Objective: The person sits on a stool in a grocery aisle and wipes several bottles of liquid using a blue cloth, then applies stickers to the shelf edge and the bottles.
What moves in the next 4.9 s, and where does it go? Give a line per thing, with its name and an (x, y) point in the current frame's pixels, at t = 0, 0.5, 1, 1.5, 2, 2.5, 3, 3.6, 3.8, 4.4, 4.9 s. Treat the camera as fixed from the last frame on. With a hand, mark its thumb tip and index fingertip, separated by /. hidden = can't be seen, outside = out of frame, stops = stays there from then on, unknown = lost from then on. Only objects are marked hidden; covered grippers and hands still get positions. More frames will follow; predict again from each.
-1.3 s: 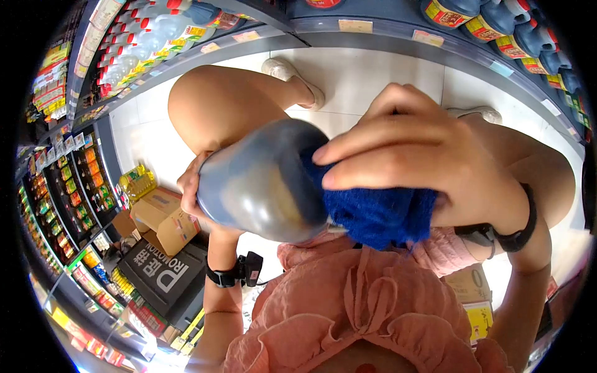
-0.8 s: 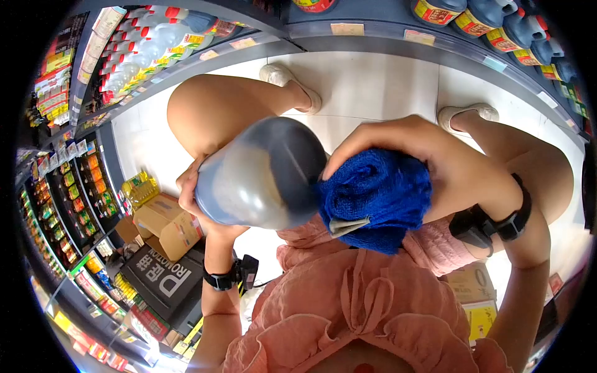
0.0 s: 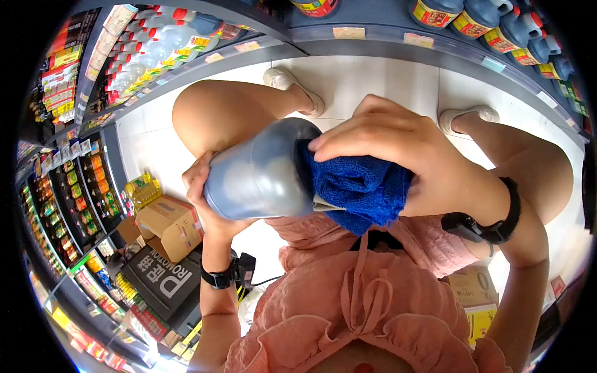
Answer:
blue cloth: (359, 189) (377, 169) (361, 149) (343, 117) (389, 64) (463, 95) (449, 181) (437, 161) (422, 151) (388, 125) (421, 135)
dark sauce jug with red cap: (263, 173) (267, 171) (282, 144) (289, 122) (346, 108) (384, 101) (409, 97) (403, 95) stops
dark sauce jug with red cap and dark label: hidden outside outside outside outside outside outside outside outside outside (337, 36)
left hand: (273, 199)/(204, 168) (249, 212)/(214, 158) (239, 201)/(243, 184) (262, 155)/(268, 140) (345, 117)/(332, 108) (422, 103)/(409, 88) (419, 100)/(405, 87) (419, 59)/(416, 56) outside outside (270, 19)/(265, 22)
right hand: (354, 196)/(327, 150) (361, 196)/(344, 139) (340, 151)/(336, 115) (327, 92)/(316, 86) (368, 56)/(376, 33) (463, 102)/(461, 71) (430, 208)/(426, 191) (418, 193)/(409, 176) (398, 190)/(391, 175) (346, 160)/(346, 152) (403, 176)/(407, 170)

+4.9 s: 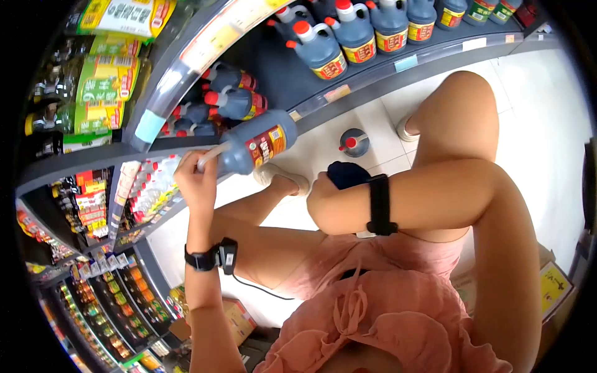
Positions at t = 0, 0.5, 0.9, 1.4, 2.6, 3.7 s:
blue cloth: (348, 175) (380, 215) (395, 213) (389, 209) hidden hidden
dark sauce jug with red cap and dark label: (257, 143) (325, 182) (363, 172) (372, 165) (366, 165) (366, 165)
left hand: (211, 156)/(210, 159) (311, 189)/(309, 187) (360, 185)/(354, 180) (374, 170)/(369, 162) (241, 96)/(234, 90) (232, 101)/(230, 96)
right hand: (348, 213)/(350, 207) (382, 245)/(377, 239) (394, 239)/(393, 230) (384, 238)/(375, 231) unknown

